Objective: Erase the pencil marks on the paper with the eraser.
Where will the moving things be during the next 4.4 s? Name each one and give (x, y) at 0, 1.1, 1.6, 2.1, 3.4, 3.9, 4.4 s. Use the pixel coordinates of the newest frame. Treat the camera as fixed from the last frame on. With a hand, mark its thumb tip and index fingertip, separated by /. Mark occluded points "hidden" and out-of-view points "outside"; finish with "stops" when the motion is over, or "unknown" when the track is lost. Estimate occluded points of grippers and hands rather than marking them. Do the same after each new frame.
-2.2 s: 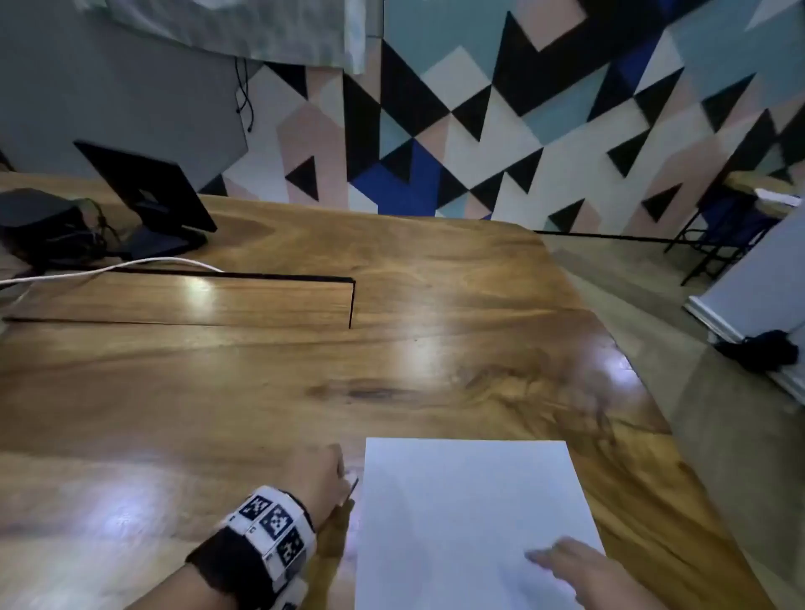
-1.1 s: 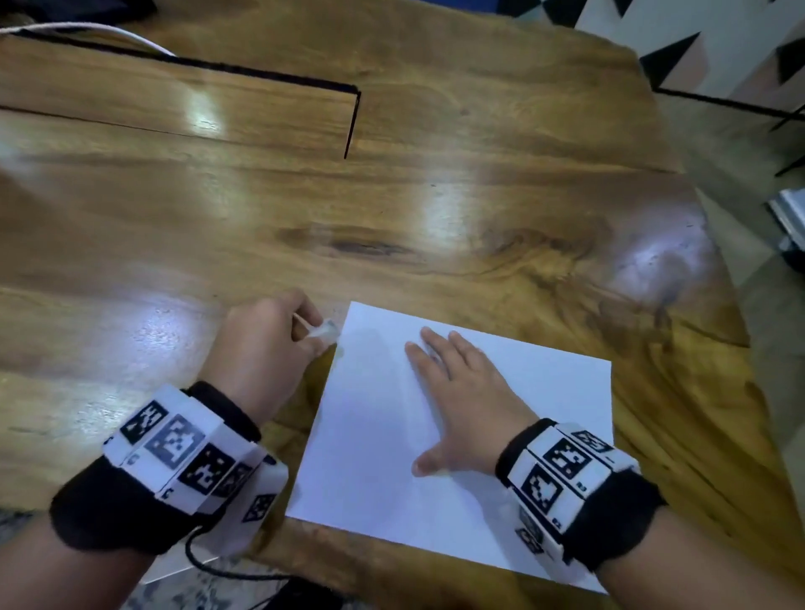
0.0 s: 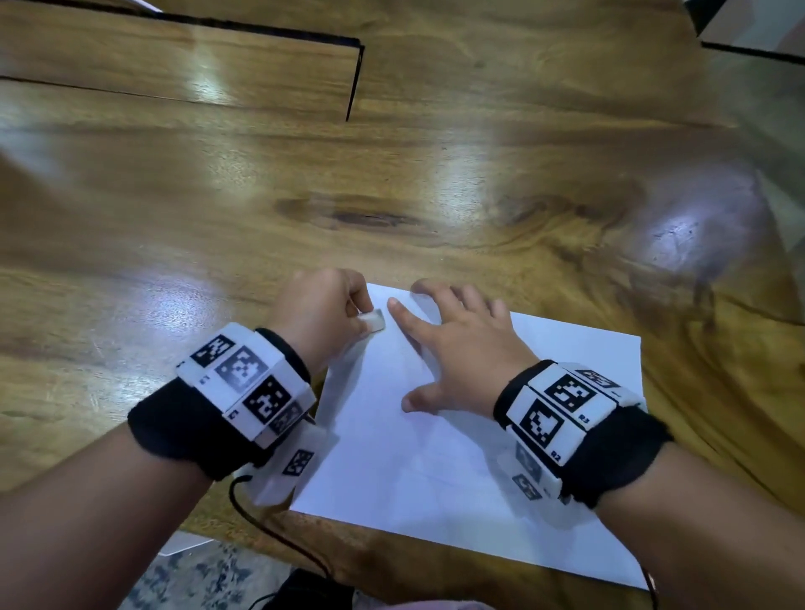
small white eraser: (372, 322) (377, 303) (372, 322) (365, 385) (394, 336) (399, 314) (381, 396)
left hand: (383, 318)/(370, 318) (386, 303)/(375, 300) (380, 317)/(367, 322) (375, 390)/(350, 396) (405, 335)/(393, 335) (408, 306)/(397, 305) (388, 395)/(369, 401)
right hand: (396, 404)/(387, 291) (395, 399)/(388, 288) (395, 400)/(390, 288) (396, 399)/(389, 288) (420, 406)/(409, 291) stops

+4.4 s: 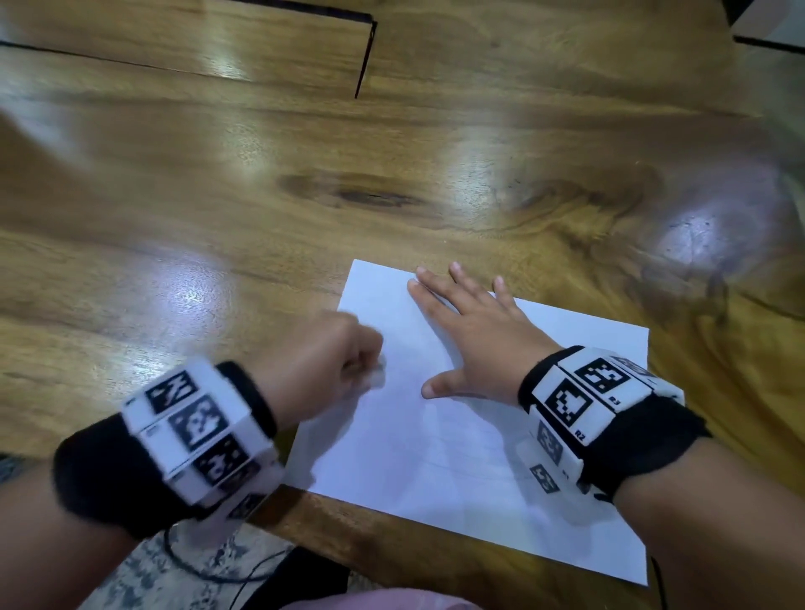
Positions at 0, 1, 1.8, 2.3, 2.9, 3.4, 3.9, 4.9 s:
small white eraser: (375, 375) (356, 422) (351, 403) (344, 401) (366, 445) (384, 394) (391, 369) (384, 391)
left hand: (383, 375)/(362, 378) (366, 419)/(347, 414) (361, 404)/(331, 411) (355, 403)/(321, 416) (377, 446)/(364, 434) (402, 404)/(380, 400) (405, 368)/(386, 365) (394, 392)/(368, 395)

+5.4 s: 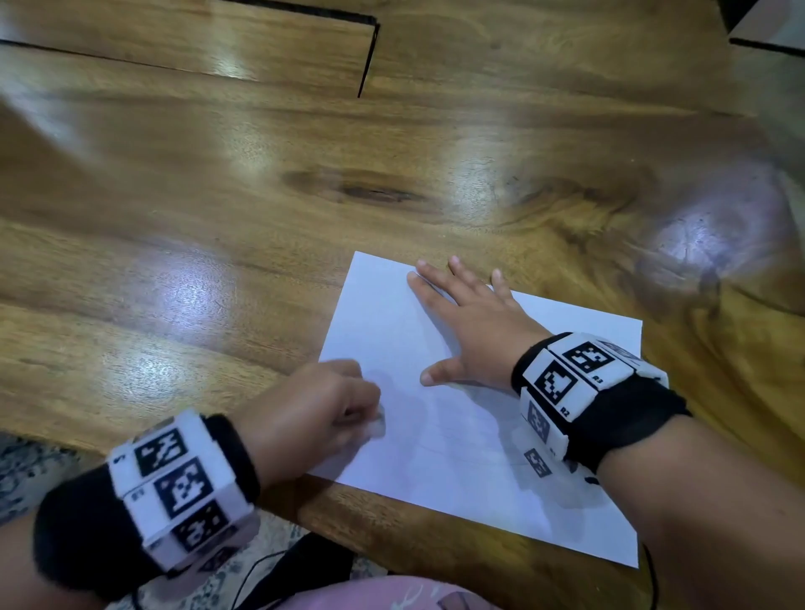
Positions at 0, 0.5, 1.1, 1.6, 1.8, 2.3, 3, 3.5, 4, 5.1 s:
small white eraser: (374, 426) (390, 423) (416, 284) (413, 278) (394, 329) (387, 312) (389, 339) (389, 354) (405, 320) (419, 339)
left hand: (385, 429)/(363, 428) (400, 423)/(380, 425) (423, 282)/(416, 278) (420, 276)/(412, 268) (397, 328)/(387, 327) (394, 310)/(385, 305) (397, 337)/(382, 339) (397, 354)/(388, 353) (417, 316)/(406, 315) (431, 331)/(415, 341)
right hand: (415, 377)/(409, 268) (414, 377)/(408, 267) (439, 374)/(431, 268) (439, 374)/(431, 268) (440, 374)/(424, 274) (433, 390)/(430, 273) (445, 366)/(416, 266) stops

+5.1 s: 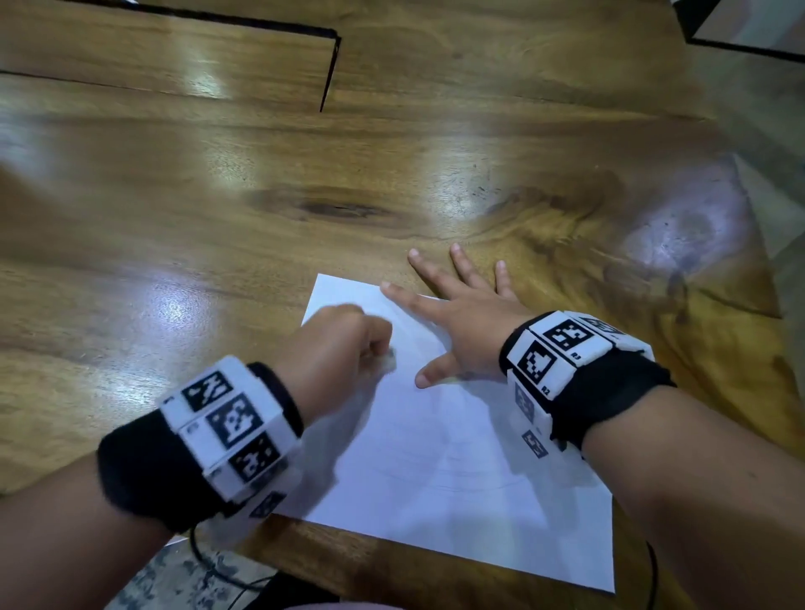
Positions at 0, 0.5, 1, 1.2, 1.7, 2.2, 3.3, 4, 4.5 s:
small white eraser: (385, 360) (380, 320) (395, 302) (404, 352) (399, 370) (398, 343) (372, 430) (391, 383) (381, 388)
left hand: (397, 351)/(381, 362) (392, 316)/(382, 317) (400, 298)/(390, 300) (414, 345)/(403, 352) (409, 363)/(399, 364) (404, 343)/(393, 341) (378, 427)/(364, 438) (400, 383)/(388, 382) (394, 383)/(380, 382)
right hand: (413, 384)/(382, 281) (428, 369)/(396, 283) (430, 370)/(396, 284) (430, 370)/(396, 283) (430, 370)/(396, 283) (429, 369)/(397, 282) (426, 370)/(390, 302) (422, 397)/(400, 294) (423, 397)/(397, 295)

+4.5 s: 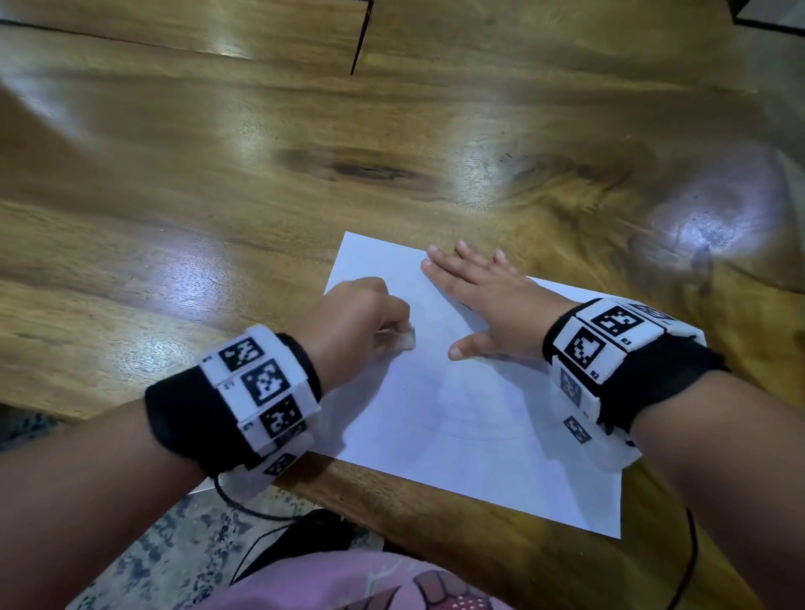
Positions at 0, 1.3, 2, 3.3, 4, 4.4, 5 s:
small white eraser: (404, 340) (375, 416) (393, 364) (394, 412) (397, 387) (401, 363) (379, 419)
left hand: (417, 334)/(403, 334) (375, 415)/(382, 410) (399, 366)/(401, 351) (397, 406)/(396, 413) (403, 389)/(392, 396) (406, 360)/(399, 368) (371, 412)/(378, 422)
right hand: (443, 352)/(422, 254) (442, 356)/(418, 259) (448, 406)/(427, 280) stops

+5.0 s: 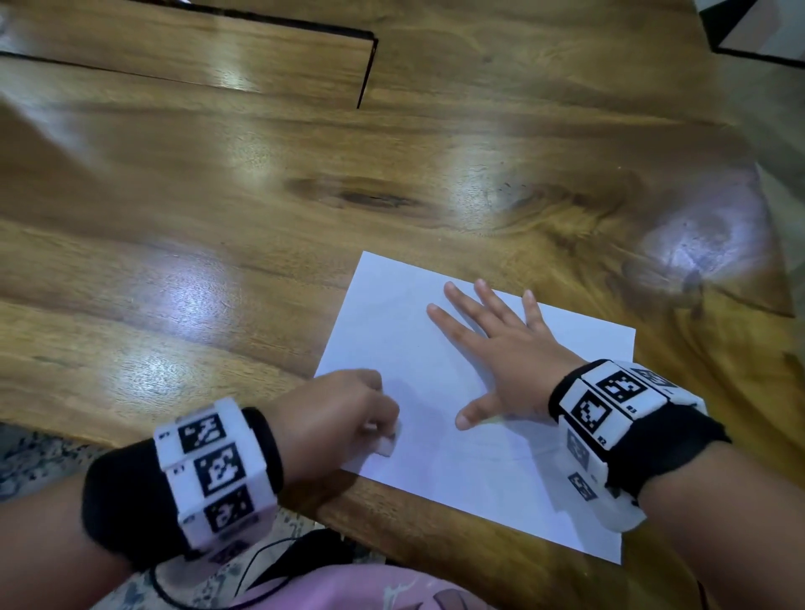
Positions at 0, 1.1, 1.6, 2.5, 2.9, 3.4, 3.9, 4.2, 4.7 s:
small white eraser: (386, 441) (404, 366) (411, 376) (418, 383) (410, 365) (394, 440) (437, 317) (452, 317) (452, 326)
left hand: (379, 435)/(386, 444) (409, 360)/(407, 360) (417, 373)/(411, 378) (421, 377)/(412, 383) (418, 364)/(413, 366) (405, 438)/(399, 441) (432, 309)/(441, 305) (458, 310)/(454, 313) (457, 317)/(452, 320)
right hand: (453, 429)/(430, 304) (452, 428)/(429, 305) (453, 427)/(430, 305) (453, 427)/(430, 305) (452, 427)/(430, 305) (450, 426)/(452, 286) (467, 401)/(467, 282) stops

